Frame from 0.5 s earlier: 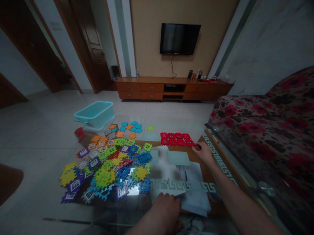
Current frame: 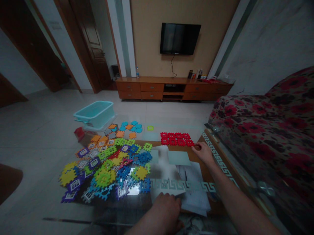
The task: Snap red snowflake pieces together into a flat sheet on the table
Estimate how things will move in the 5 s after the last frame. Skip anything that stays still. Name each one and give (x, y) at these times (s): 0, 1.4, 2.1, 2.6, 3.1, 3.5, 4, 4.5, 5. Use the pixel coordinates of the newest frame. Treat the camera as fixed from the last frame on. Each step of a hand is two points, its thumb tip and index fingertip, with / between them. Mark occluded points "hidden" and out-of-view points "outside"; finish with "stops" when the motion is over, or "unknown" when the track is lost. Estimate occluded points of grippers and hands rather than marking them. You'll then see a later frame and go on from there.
left hand: (186, 230)/(178, 209) (186, 227)/(178, 209) (185, 227)/(179, 209) (185, 228)/(179, 209) (185, 227)/(178, 209) (185, 228)/(179, 209) (184, 227)/(178, 208) (185, 228)/(178, 209) (178, 223)/(173, 207)
right hand: (192, 146)/(194, 147) (193, 146)/(194, 146) (192, 146)/(193, 146) (192, 146)/(194, 146) (192, 146)/(193, 146) (192, 146)/(194, 146) (192, 146)/(194, 146) (193, 146)/(194, 146) (206, 140)/(201, 143)

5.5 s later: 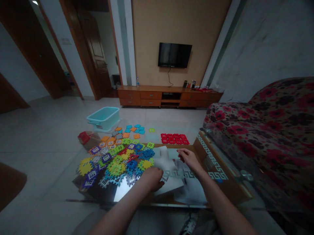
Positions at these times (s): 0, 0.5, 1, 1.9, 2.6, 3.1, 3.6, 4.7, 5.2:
yellow gear piece: (146, 164) (146, 164) (146, 164) hidden hidden hidden (148, 167) (157, 175) (132, 160)
left hand: (163, 184)/(160, 179) (156, 191)/(154, 186) (151, 192)/(150, 187) (146, 174)/(150, 163) unknown
right hand: (179, 151)/(177, 152) (170, 170)/(168, 170) (171, 179)/(171, 180) (173, 180)/(175, 182) (175, 181)/(176, 181) (175, 181)/(176, 182) (175, 181)/(176, 182) (162, 172)/(160, 170) (162, 174)/(160, 173)

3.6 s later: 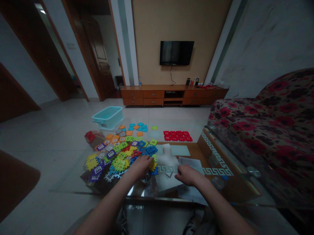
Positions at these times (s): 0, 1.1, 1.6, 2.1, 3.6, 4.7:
yellow gear piece: (151, 163) (160, 169) (135, 155) (137, 161) stops
lime green snowflake piece: hidden hidden hidden hidden (119, 161) (163, 164)
left hand: (147, 168)/(154, 160) (159, 177)/(161, 165) (135, 166)/(140, 153) (119, 165)/(118, 160) (122, 166)/(123, 157) (160, 161)/(160, 161)
right hand: (177, 176)/(179, 177) (164, 167)/(162, 165) (164, 169)/(162, 168) (164, 169)/(163, 169) (165, 170)/(163, 169) (164, 158)/(162, 157)

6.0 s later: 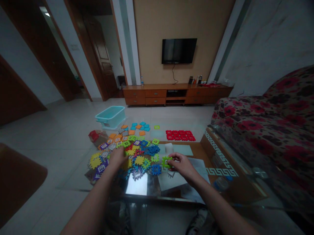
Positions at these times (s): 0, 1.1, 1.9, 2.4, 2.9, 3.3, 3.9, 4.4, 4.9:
lime green snowflake piece: (167, 162) (167, 161) (172, 157) (172, 156) (172, 156) (171, 155) (167, 158) (166, 159) (165, 161)
lime green snowflake piece: hidden (127, 151) (157, 157) (160, 157) (160, 156) (164, 156) (165, 157) (165, 157) (164, 161)
left hand: (127, 155)/(124, 152) (131, 153)/(127, 145) (158, 155)/(155, 151) (156, 154)/(159, 153) (157, 153)/(160, 152) (160, 153)/(162, 152) (165, 160)/(164, 153) (165, 160)/(163, 154) (165, 159)/(161, 156)
right hand: (167, 162)/(169, 158) (168, 161)/(169, 157) (170, 157)/(173, 153) (171, 156)/(176, 152) (172, 155)/(176, 152) (171, 154)/(175, 154) (168, 157)/(169, 157) (167, 159)/(166, 153) (167, 170)/(163, 154)

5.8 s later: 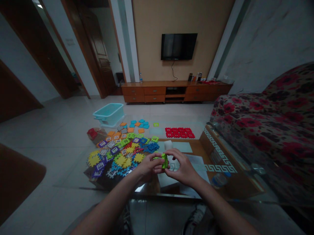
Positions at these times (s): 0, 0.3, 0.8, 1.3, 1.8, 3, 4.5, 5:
lime green snowflake piece: (166, 161) (166, 160) (167, 161) (167, 161) (166, 162) (160, 156) stops
lime green snowflake piece: (164, 161) (164, 159) (164, 160) (165, 160) (165, 161) (159, 155) stops
left hand: (165, 160)/(162, 156) (164, 159)/(162, 156) (164, 160)/(163, 157) (167, 166)/(164, 162) (167, 165)/(166, 166) (163, 155)/(160, 159) (164, 156)/(159, 162) (164, 154)/(161, 158)
right hand: (167, 167)/(164, 155) (167, 168)/(164, 152) (167, 168)/(165, 155) (170, 166)/(166, 155) (168, 168)/(165, 157) (167, 162)/(166, 160) stops

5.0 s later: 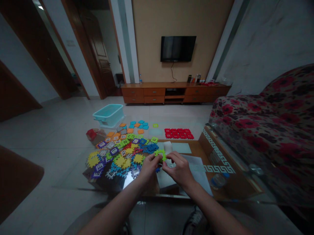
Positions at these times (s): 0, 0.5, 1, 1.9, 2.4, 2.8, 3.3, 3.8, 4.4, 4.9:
lime green snowflake piece: (161, 156) (170, 142) stops
lime green snowflake piece: (160, 155) (170, 140) stops
left hand: (164, 155)/(161, 159) (176, 186)/(174, 184) (174, 203)/(171, 192) stops
right hand: (167, 162)/(165, 161) (173, 145)/(174, 146) stops

